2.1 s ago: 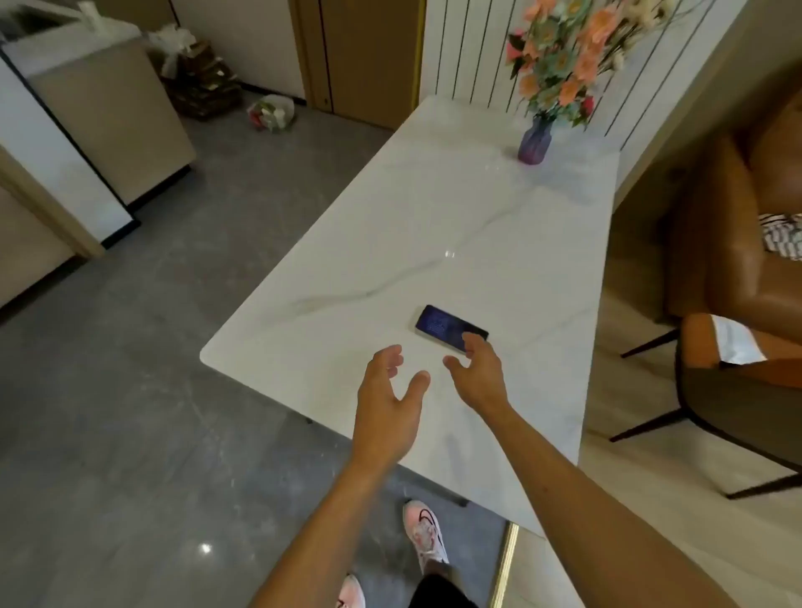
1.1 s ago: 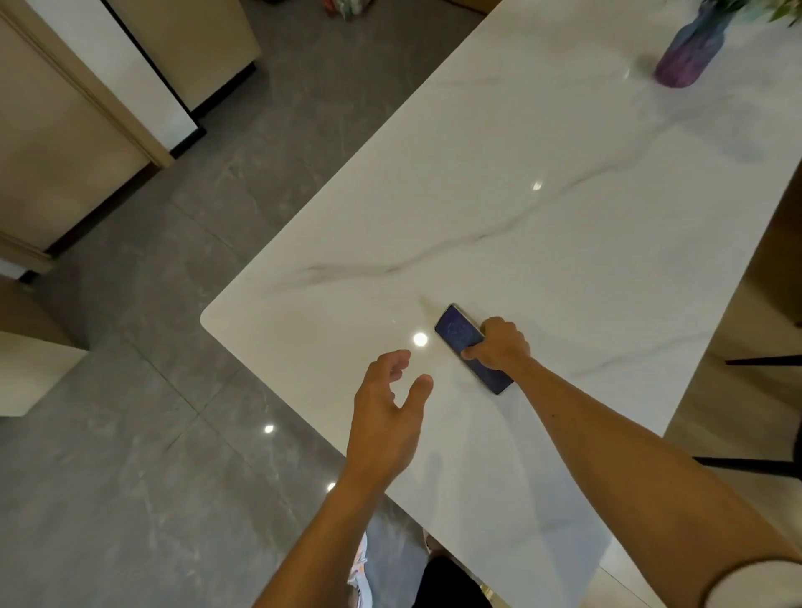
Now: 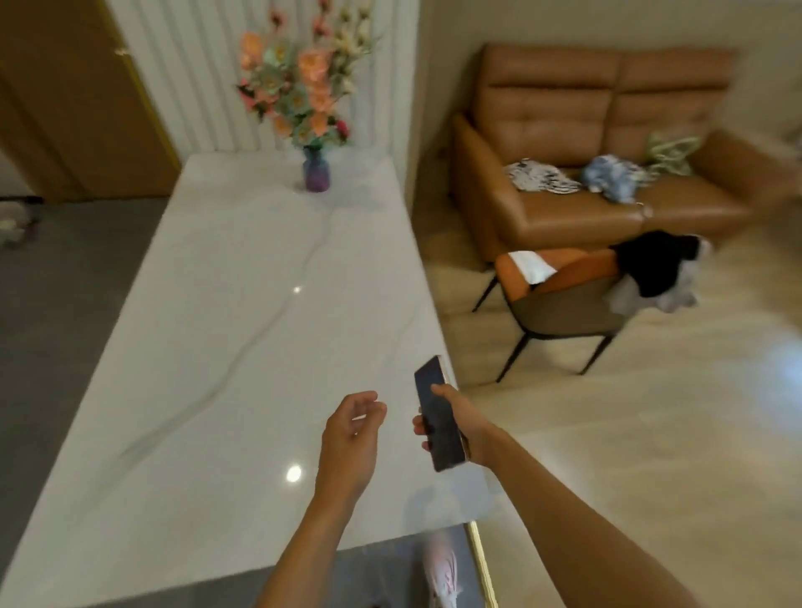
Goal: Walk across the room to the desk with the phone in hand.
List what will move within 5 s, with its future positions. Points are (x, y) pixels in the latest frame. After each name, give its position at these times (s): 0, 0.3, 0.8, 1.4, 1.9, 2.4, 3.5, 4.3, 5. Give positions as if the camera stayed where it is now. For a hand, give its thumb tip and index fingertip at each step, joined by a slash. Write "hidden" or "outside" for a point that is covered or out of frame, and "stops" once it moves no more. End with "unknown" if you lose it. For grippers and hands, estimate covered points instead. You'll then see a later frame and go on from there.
smartphone with blue screen: (440, 412) (608, 455) outside outside outside outside outside outside outside
left hand: (380, 400)/(379, 390) (553, 411)/(548, 403) outside outside outside outside outside outside outside
right hand: (430, 389)/(421, 410) (620, 428)/(574, 438) outside outside outside outside outside outside outside

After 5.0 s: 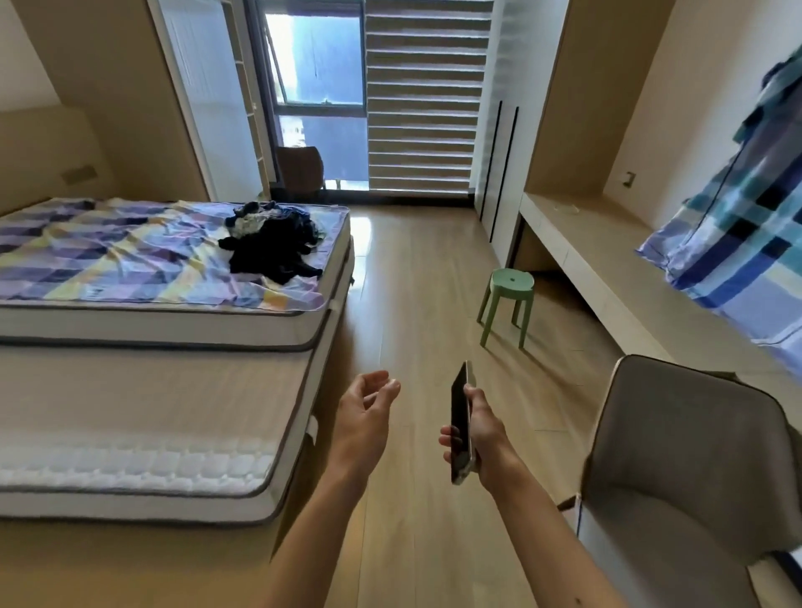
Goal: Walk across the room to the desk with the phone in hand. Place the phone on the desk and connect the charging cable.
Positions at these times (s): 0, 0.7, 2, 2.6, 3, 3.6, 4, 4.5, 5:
smartphone with blue screen: (461, 422) (485, 255) (489, 179) (512, 169) (532, 169) (556, 167) (562, 180) (567, 197) (568, 199)
left hand: (395, 379)/(392, 368) (452, 216)/(452, 218) (467, 156)/(468, 158) (500, 144)/(501, 147) (526, 148)/(527, 152) (558, 163)/(555, 168) (565, 180)/(564, 182) (569, 198)/(566, 196) (569, 200)/(567, 197)
right hand: (465, 385)/(451, 414) (489, 233)/(479, 257) (492, 170)/(488, 180) (516, 161)/(511, 169) (537, 161)/(532, 171) (562, 164)/(557, 170) (567, 176)/(562, 176) (568, 192)/(566, 193) (569, 195)/(567, 196)

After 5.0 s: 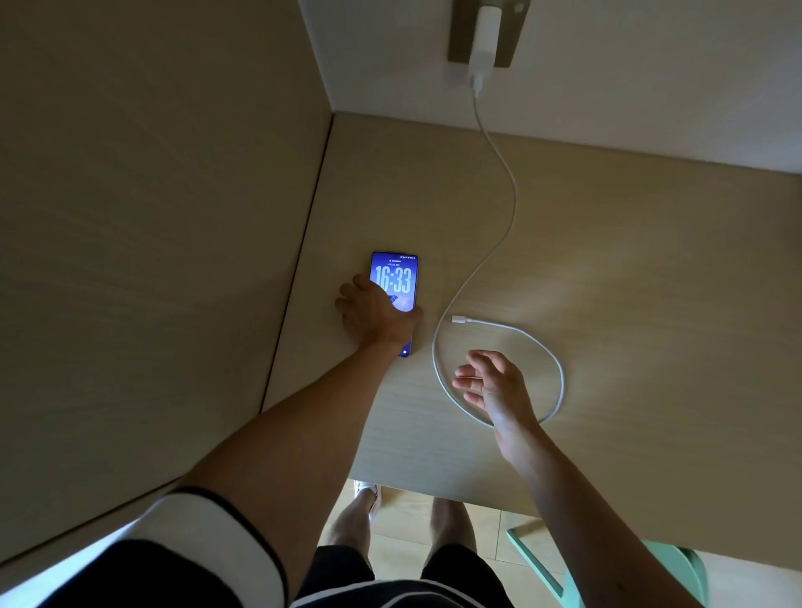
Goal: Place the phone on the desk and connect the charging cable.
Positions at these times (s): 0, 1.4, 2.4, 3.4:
white charging cable: (446, 308) (425, 348) (431, 343) (431, 340)
left hand: (418, 313)/(369, 294) (394, 298)/(366, 297) (425, 331)/(370, 289) (418, 327)/(382, 300)
right hand: (469, 355)/(463, 358) (393, 387)/(399, 391) (388, 373)/(391, 378) (387, 358)/(392, 364)

